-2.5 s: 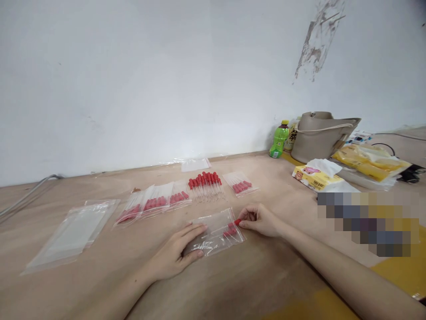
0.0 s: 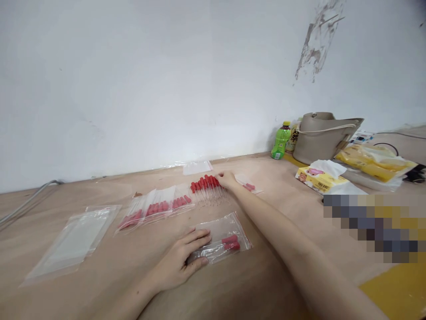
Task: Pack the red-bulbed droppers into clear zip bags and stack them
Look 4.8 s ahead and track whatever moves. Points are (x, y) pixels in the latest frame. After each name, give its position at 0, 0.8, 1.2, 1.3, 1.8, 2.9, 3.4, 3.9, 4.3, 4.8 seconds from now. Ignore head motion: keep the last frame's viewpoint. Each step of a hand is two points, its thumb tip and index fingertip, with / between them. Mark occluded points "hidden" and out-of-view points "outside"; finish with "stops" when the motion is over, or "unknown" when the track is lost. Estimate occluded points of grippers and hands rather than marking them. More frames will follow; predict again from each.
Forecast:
red-bulbed dropper: (220, 183) (253, 204) (240, 217) (239, 222) (227, 230) (222, 235) stops
red-bulbed dropper: hidden hidden hidden hidden hidden (221, 183) (224, 185) (255, 203) (249, 208) (249, 208)
right hand: (216, 176)/(215, 180) (258, 186)/(259, 188) (249, 208)/(251, 207) (248, 218)/(249, 216) (237, 227)/(238, 226) (219, 180)/(218, 182) (224, 174)/(223, 174) (261, 190)/(263, 190) (256, 198)/(258, 200) (256, 198)/(259, 201)

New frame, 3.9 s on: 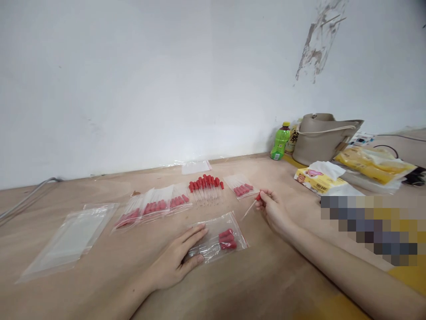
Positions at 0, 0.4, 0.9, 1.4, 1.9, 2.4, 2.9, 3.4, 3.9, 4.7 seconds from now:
red-bulbed dropper: (253, 204) (246, 209) (247, 209) (231, 224) (219, 230) (217, 231) (217, 231) (217, 231) (217, 231) hidden
red-bulbed dropper: hidden hidden hidden hidden hidden (223, 190) (234, 186) (251, 204) (247, 209) (231, 222)
right hand: (259, 191)/(261, 191) (254, 199)/(256, 201) (254, 199)/(257, 202) (241, 221)/(239, 221) (232, 222)/(230, 224) (229, 192)/(228, 187) (233, 189)/(236, 172) (250, 200)/(258, 194) (246, 206)/(251, 201) (235, 225)/(231, 222)

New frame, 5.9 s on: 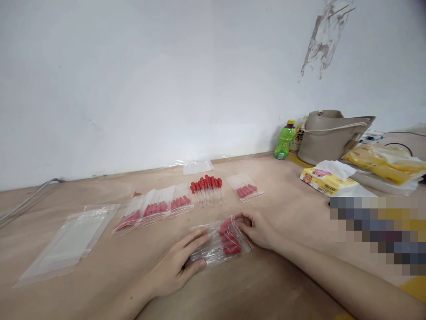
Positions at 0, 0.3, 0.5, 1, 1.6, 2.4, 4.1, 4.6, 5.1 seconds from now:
clear zip bag: (220, 240) (221, 242) (221, 243) (221, 243) (249, 185) (241, 189) stops
clear zip bag: (73, 239) (73, 239) (73, 239) (73, 239) (73, 239) (73, 239) (86, 235) (215, 258) (215, 254)
left hand: (202, 261)/(212, 236) (202, 261)/(213, 239) (202, 262)/(213, 238) (202, 262)/(211, 236) (198, 251)/(202, 226) (140, 209)/(135, 202) (94, 205)/(89, 207) (193, 245)/(210, 245) (195, 254)/(209, 240)
right hand: (235, 223)/(231, 224) (239, 226)/(230, 231) (241, 227)/(232, 233) (231, 230)/(230, 229) (260, 181)/(257, 181) (230, 188)/(233, 193) (249, 209)/(250, 190) (253, 200)/(257, 190) (252, 202)/(255, 192)

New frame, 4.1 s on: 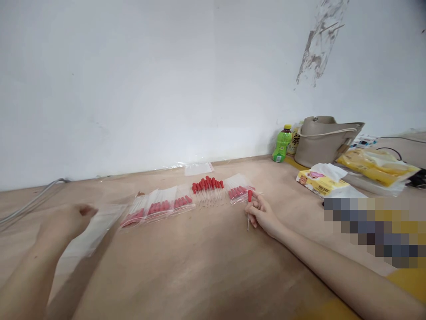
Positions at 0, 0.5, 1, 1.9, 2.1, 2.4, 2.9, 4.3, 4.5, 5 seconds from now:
clear zip bag: (97, 229) (216, 251) (216, 247) (207, 236) (208, 237) (207, 238) (211, 238) (217, 235) stops
red-bulbed dropper: (249, 207) (255, 205) (253, 207) (234, 222) (230, 235) (228, 235) (229, 236) (225, 246) (224, 247) (221, 244)
left hand: (103, 203)/(97, 205) (195, 241)/(212, 240) (197, 249)/(211, 236) (214, 253)/(216, 228) (214, 253)/(216, 229) (212, 250)/(218, 230) (211, 257)/(218, 234) (204, 259)/(211, 245) (204, 257)/(203, 255) (201, 252)/(211, 245)
right hand: (248, 208)/(249, 190) (252, 199)/(256, 190) (251, 201)/(254, 192) (241, 216)/(244, 216) (240, 239)/(240, 234) (235, 238)/(232, 237) (239, 238)/(239, 234) (235, 225)/(240, 229) (236, 231)/(237, 220) (231, 191)/(231, 195)

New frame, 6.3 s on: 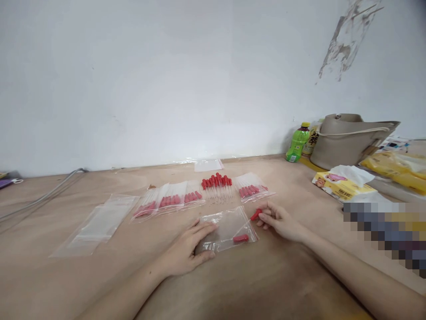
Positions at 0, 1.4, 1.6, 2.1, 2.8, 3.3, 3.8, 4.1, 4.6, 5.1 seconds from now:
red-bulbed dropper: (250, 220) (230, 235) stops
red-bulbed dropper: hidden hidden hidden hidden (230, 188) (248, 184) (255, 207) (249, 221) (243, 222) (229, 230)
right hand: (258, 215)/(258, 213) (245, 222)/(239, 212) (249, 225)/(248, 206) (240, 187)/(238, 187) (230, 182)/(233, 180) (249, 178)/(251, 169) (255, 203)/(260, 202) (255, 222)/(252, 218) (248, 223)/(245, 222) (247, 202)/(246, 201)

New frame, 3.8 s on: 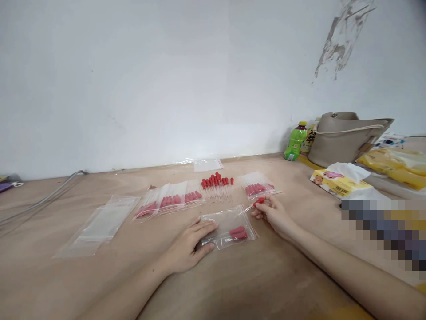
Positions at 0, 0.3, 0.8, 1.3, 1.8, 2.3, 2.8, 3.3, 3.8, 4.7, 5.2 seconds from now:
red-bulbed dropper: (254, 205) (248, 219) (242, 220) (229, 228) stops
red-bulbed dropper: (232, 187) (232, 187) (232, 187) (232, 187) (232, 185) (255, 195) (255, 206) (241, 219) (233, 221) (228, 224) (228, 224)
right hand: (254, 201)/(259, 200) (254, 219)/(251, 217) (247, 221)/(245, 220) (246, 201)/(245, 200) (229, 181)/(230, 184) (258, 180)/(259, 178) (261, 196)/(264, 196) (247, 219)/(246, 215) (245, 217)/(244, 216) (232, 180)/(231, 181) (230, 183)/(230, 173)

